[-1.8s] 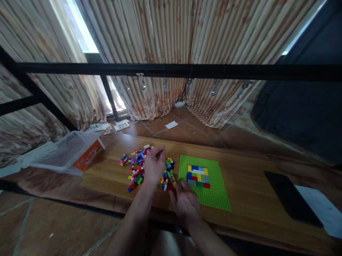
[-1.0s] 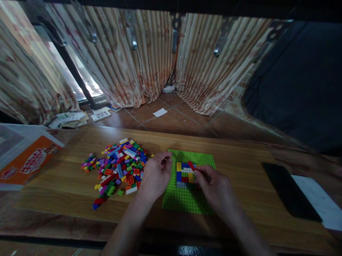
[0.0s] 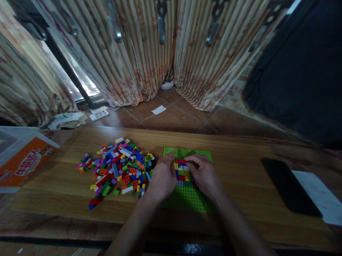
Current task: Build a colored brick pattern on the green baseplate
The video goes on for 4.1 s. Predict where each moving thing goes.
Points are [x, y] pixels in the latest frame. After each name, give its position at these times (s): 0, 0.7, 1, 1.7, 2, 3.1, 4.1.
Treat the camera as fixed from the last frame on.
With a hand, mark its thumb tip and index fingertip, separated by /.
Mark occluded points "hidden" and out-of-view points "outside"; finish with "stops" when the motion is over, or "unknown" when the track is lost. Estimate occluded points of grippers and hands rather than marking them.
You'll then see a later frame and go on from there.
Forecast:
right hand: [189, 162]/[183, 162] [186, 162]/[181, 162] [186, 162]/[181, 162] [189, 160]/[185, 158] [189, 160]/[184, 159] [185, 160]/[182, 163] [195, 160]/[192, 160]

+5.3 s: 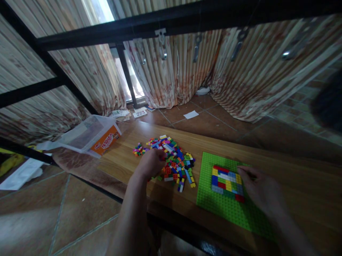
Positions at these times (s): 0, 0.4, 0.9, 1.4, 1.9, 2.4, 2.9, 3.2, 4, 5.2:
small dark brick: hidden hidden [175, 150] [208, 164] [216, 168] [217, 168] hidden hidden hidden hidden
left hand: [163, 163]/[166, 160] [162, 159]/[168, 155] [176, 154]/[178, 153] [206, 166]/[213, 166] [213, 168]/[219, 169] [213, 167]/[217, 171] [212, 173]/[215, 173] [211, 171]/[215, 165] [174, 163]/[178, 165] [178, 160]/[179, 160]

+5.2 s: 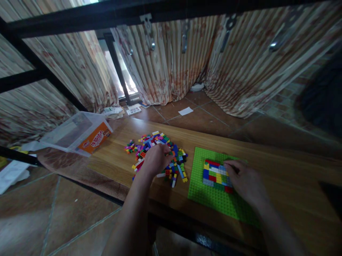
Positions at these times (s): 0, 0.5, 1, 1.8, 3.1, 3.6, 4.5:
blue and orange brick piece: hidden [196, 160] [200, 160] [218, 169] [221, 169] [221, 169] [219, 173]
left hand: [170, 156]/[171, 155] [192, 161]/[190, 163] [210, 164]/[205, 163] [212, 168]/[209, 164] [209, 160]/[209, 161] [210, 164]/[213, 161] [212, 161]/[208, 172]
right hand: [227, 164]/[223, 165] [206, 171]/[204, 158] [203, 171]/[201, 164] [206, 167]/[206, 167] [211, 167]/[209, 164] [210, 168]/[210, 164] [209, 171]/[206, 165]

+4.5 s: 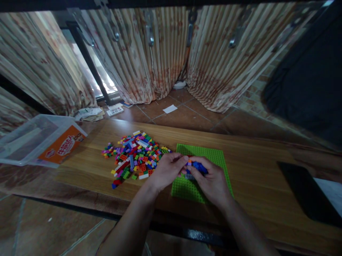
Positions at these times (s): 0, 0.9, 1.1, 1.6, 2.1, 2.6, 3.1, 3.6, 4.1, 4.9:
blue and orange brick piece: [198, 167] [199, 168] [199, 168] [197, 167] [196, 166] [169, 162] [163, 162] [163, 163] hidden hidden
small purple brick: [186, 164] hidden hidden [184, 163] [176, 156] hidden hidden hidden hidden hidden
left hand: [191, 157]/[188, 168] [192, 156]/[187, 171] [192, 156]/[187, 171] [189, 154]/[188, 166] [179, 151]/[179, 158] [154, 154]/[153, 157] [149, 159]/[151, 161] [148, 163]/[153, 158] [136, 158]/[143, 152] [143, 150]/[146, 151]
right hand: [189, 167]/[187, 161] [189, 168]/[188, 163] [189, 168]/[187, 164] [188, 167]/[188, 162] [186, 166]/[185, 162] [167, 162]/[164, 160] [163, 166]/[161, 153] [169, 169]/[165, 159] [156, 162]/[151, 160] [161, 162]/[159, 157]

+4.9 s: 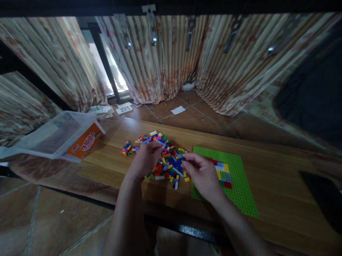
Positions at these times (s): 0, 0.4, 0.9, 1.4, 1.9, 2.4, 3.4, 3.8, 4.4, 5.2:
small black brick: [183, 159] [222, 162] [196, 174] [189, 173] [194, 172] [193, 173] [187, 172] stops
left hand: [163, 150]/[165, 151] [185, 156]/[188, 156] [174, 159]/[180, 157] [177, 164]/[181, 157] [173, 159]/[177, 155] [174, 158]/[176, 156] [121, 143]/[122, 138] [133, 144]/[138, 143] [137, 155]/[143, 149] [134, 147]/[138, 142]
right hand: [184, 162]/[181, 158] [225, 163]/[221, 159] [200, 177]/[193, 175] [194, 176]/[187, 173] [198, 175]/[191, 172] [196, 177]/[189, 173] [190, 176]/[188, 171] [190, 177]/[188, 172] [194, 176]/[190, 173] [196, 175]/[191, 173]

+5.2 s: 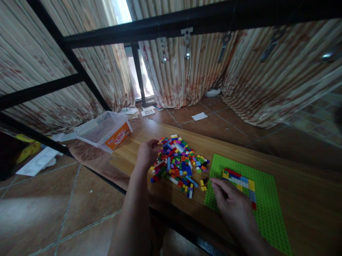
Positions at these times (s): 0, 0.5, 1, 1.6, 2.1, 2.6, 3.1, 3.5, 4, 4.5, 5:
small red brick: hidden hidden hidden hidden hidden hidden hidden hidden [175, 149] [231, 174] [238, 177]
left hand: [156, 146]/[159, 143] [147, 161]/[150, 158] [149, 158]/[152, 155] [148, 155]/[150, 154] [148, 149]/[150, 148] [154, 149]/[153, 151] [156, 151]/[154, 152] [155, 152]/[155, 152] [178, 146]/[173, 151] [240, 175]/[233, 175] [245, 177]/[237, 173]
right hand: [215, 185]/[209, 181] [212, 187]/[207, 183] [212, 187]/[207, 183] [211, 187]/[207, 183] [211, 187]/[206, 183] [211, 187]/[206, 183] [212, 186]/[207, 183] [211, 186]/[206, 182] [215, 184]/[208, 180] [238, 179]/[231, 170] [240, 180]/[235, 177]

